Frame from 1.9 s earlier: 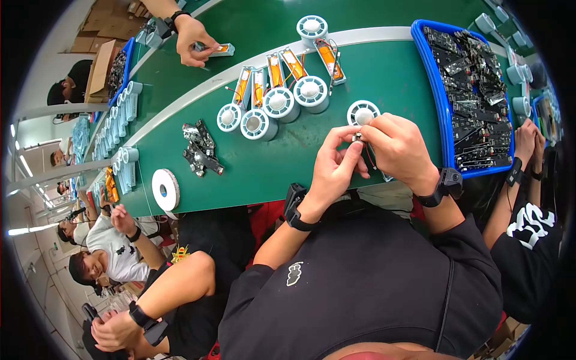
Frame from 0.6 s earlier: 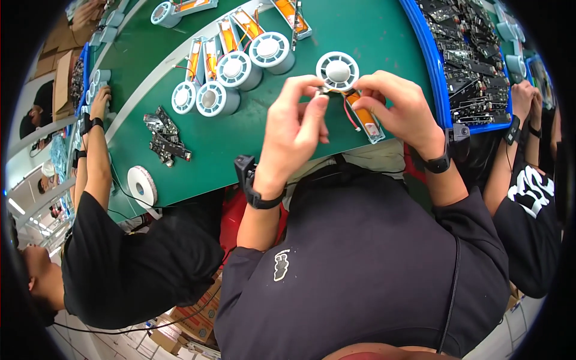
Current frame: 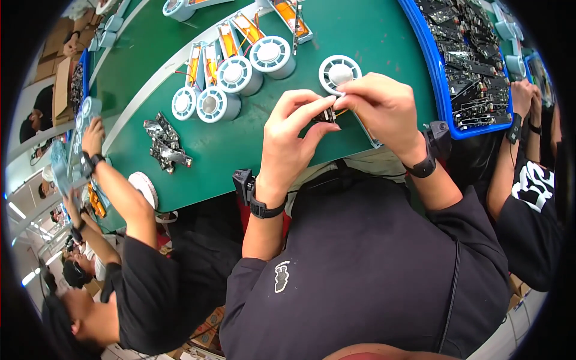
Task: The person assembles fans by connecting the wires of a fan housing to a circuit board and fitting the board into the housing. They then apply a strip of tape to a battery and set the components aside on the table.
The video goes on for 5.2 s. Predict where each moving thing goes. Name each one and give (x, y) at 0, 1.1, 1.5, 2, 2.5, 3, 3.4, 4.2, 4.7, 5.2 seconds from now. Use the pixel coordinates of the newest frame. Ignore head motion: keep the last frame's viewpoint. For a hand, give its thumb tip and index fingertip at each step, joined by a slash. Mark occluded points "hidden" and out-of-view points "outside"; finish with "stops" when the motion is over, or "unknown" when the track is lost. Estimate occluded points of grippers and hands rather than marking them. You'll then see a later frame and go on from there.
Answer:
narrow black circuit board: (328, 114) (348, 101) (346, 105) (345, 106) (347, 106) (334, 104) (324, 103) (332, 114) (318, 107) (321, 107)
left hand: (329, 122)/(328, 99) (352, 115)/(347, 90) (350, 118)/(348, 94) (345, 112)/(341, 93) (345, 113)/(340, 94) (353, 110)/(348, 94) (325, 113)/(319, 89) (333, 120)/(336, 97) (336, 119)/(342, 100) (342, 124)/(348, 106)
right hand: (342, 102)/(337, 87) (359, 97)/(355, 93) (357, 98)/(351, 96) (355, 98)/(347, 94) (357, 103)/(351, 94) (361, 100)/(359, 95) (363, 109)/(358, 103) (370, 106)/(367, 96) (359, 99)/(353, 89) (360, 93)/(360, 85)

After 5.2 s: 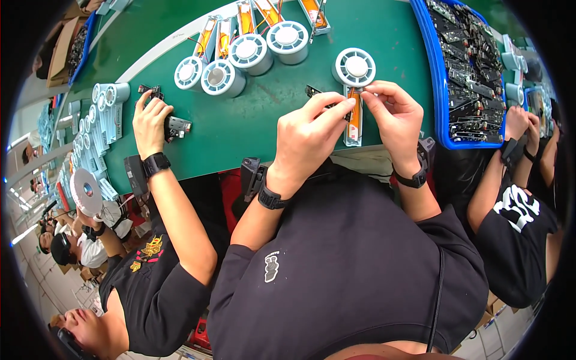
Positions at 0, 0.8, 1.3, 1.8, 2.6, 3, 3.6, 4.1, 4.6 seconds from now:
light blue fan housing with orange battery: (355, 86) (352, 71) (348, 76) (349, 72) (350, 70) (353, 82) (351, 76) (360, 69) (351, 70)
narrow black circuit board: (326, 100) (326, 69) (313, 70) (317, 68) (318, 60) (320, 58) (343, 121) (353, 114) (383, 120)
left hand: (343, 120)/(352, 102) (345, 115)/(353, 92) (333, 110)/(338, 93) (333, 106)/(342, 91) (342, 99)/(345, 86) (341, 99)/(348, 80) (360, 88)/(355, 78) (364, 82)/(362, 94) (376, 108)/(381, 104)
right hand: (365, 93)/(366, 85) (352, 105)/(348, 98) (344, 108)/(342, 98) (345, 102)/(344, 86) (352, 115)/(351, 81) (360, 110)/(365, 98) (360, 118)/(369, 119) (362, 99)/(373, 105) (376, 87)/(385, 88)

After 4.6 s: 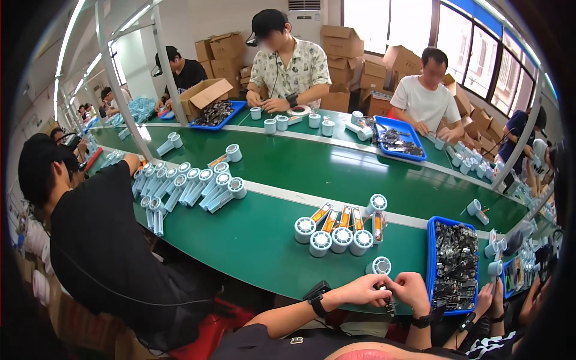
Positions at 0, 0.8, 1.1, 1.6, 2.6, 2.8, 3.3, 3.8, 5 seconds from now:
light blue fan housing with orange battery: (381, 269) (382, 278) (378, 298) (385, 293) (385, 289) (385, 289) (387, 290) (383, 278) (378, 278)
narrow black circuit board: (390, 301) (391, 296) (397, 291) (391, 292) (389, 282) (395, 280) (399, 284) (400, 290) (389, 286)
left hand: (390, 290)/(392, 290) (376, 294)/(383, 285) (380, 290)/(387, 283) (378, 284)/(382, 278) (381, 287)/(385, 281) (384, 284)/(384, 280) (386, 282)/(383, 280) (384, 284)/(385, 279) (376, 280)/(380, 273)
right hand: (390, 283)/(395, 285) (384, 297)/(387, 296) (378, 302)/(383, 301) (390, 295)/(394, 284) (396, 289)/(403, 289) (398, 286)/(403, 282) (392, 285)/(394, 278) (392, 290)/(394, 281) (387, 289)/(388, 284)

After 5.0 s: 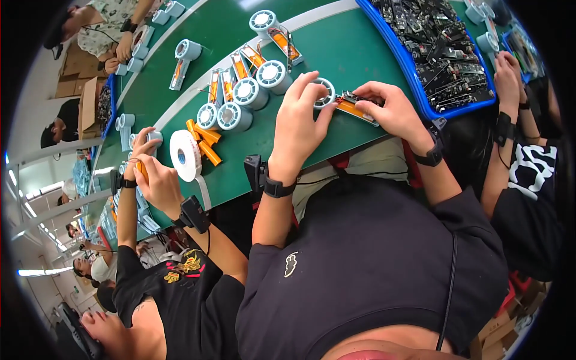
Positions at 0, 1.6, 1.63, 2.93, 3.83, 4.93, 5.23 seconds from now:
light blue fan housing with orange battery: (335, 100) (319, 93) (318, 93) (284, 94) (213, 18) (185, 10) (185, 10)
narrow black circuit board: (358, 99) (344, 93) (344, 93) (297, 102) (212, 16) outside outside
light blue fan housing with orange battery: (184, 58) (184, 58) (184, 58) (184, 58) (184, 58) (347, 12) (348, 26)
light blue fan housing with orange battery: (273, 33) (273, 33) (273, 33) (273, 33) (273, 33) (273, 33) (286, 45)
left hand: (330, 106)/(328, 94) (334, 119)/(335, 112) (335, 118)/(335, 112) (335, 107)/(333, 108) (209, 24)/(210, 25) (354, 37)/(346, 36) (296, 29)/(285, 21)
right hand: (358, 104)/(355, 97) (362, 111)/(362, 97) (362, 111)/(361, 96) (370, 109)/(355, 99) (359, 101)/(357, 95) stops

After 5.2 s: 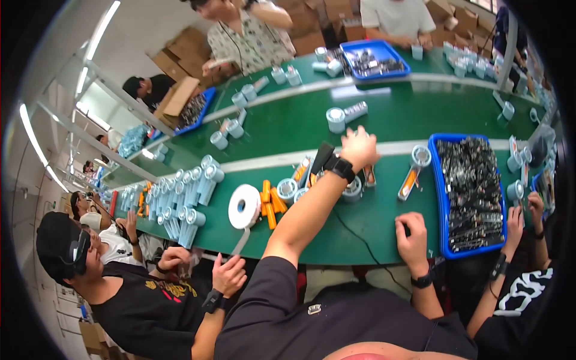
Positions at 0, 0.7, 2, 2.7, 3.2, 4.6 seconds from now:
light blue fan housing with orange battery: (367, 164) (394, 221) (367, 239) (363, 227) stops
narrow black circuit board: hidden (408, 231) (385, 232) (385, 222) (381, 227) (379, 224)
left hand: (378, 152)/(373, 141) (389, 210)/(380, 201) (378, 233)/(376, 229) (376, 229)/(374, 223) (375, 225)/(377, 220) (368, 231)/(366, 227)
right hand: (399, 224)/(400, 222) (410, 230)/(424, 213) (392, 237)/(395, 228) (394, 223)/(395, 218) (388, 233)/(388, 225) (384, 233)/(380, 222)

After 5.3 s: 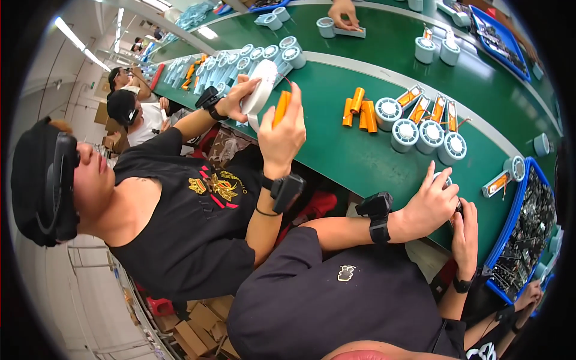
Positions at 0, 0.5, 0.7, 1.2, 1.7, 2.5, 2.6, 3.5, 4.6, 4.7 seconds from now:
light blue fan housing with orange battery: (445, 191) (447, 183) (440, 182) (438, 181) (447, 182) (447, 199) (442, 193) (445, 195) stops
narrow black circuit board: (459, 208) hidden hidden hidden (467, 215) (455, 206) (451, 196) (452, 205) (456, 217) (454, 215)
left hand: (446, 206)/(448, 197) (449, 202)/(453, 194) (448, 205)/(452, 197) (452, 205)/(451, 197) (447, 207)/(446, 200) (443, 203)/(443, 196) (441, 201)/(439, 195) (444, 204)/(444, 202) (443, 210)/(441, 205) (442, 212)/(441, 206)

